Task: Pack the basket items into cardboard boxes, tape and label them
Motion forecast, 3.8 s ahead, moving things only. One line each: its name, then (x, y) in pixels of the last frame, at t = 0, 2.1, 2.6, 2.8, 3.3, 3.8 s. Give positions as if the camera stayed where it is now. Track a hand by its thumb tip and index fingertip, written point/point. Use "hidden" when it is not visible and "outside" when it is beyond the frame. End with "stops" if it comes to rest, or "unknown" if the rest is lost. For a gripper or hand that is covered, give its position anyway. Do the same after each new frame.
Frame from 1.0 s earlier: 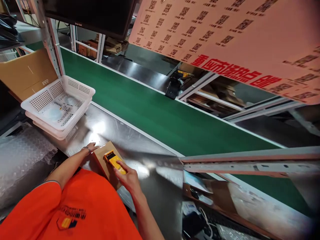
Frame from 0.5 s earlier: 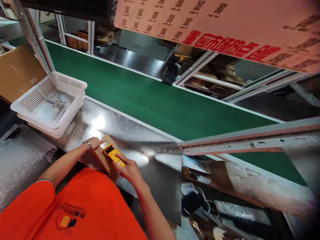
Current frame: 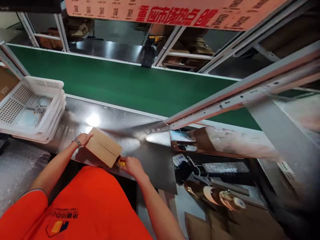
small brown cardboard box: (102, 148) hidden (115, 140) (110, 139) stops
yellow and black tape dispenser: (122, 163) hidden (141, 144) stops
white shipping label: hidden (43, 106) (47, 108) (56, 117) (87, 147) (128, 166)
left hand: (92, 135)/(87, 142) (41, 107)/(42, 110) (41, 113)/(39, 111) unknown

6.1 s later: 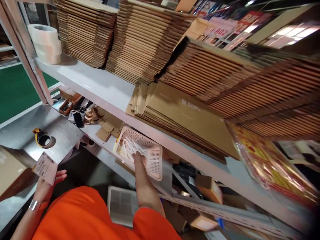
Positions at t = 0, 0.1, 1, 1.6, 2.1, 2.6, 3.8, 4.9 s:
white shipping label: hidden (43, 168) (10, 170) outside outside stops

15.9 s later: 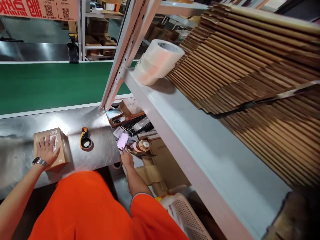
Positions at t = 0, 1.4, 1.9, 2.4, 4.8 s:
left hand: (58, 147)/(53, 137) (58, 146)/(54, 138) (58, 146)/(54, 138) (58, 144)/(54, 136) (57, 162)/(56, 149)
right hand: (123, 153)/(122, 148) (119, 141)/(124, 140) (122, 141)/(126, 140) unknown

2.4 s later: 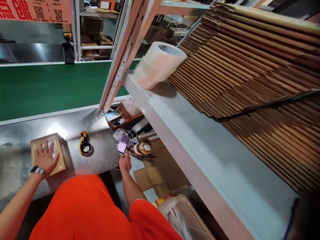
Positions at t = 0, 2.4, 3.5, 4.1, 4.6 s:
left hand: (57, 152)/(52, 143) (56, 171)/(54, 157) stops

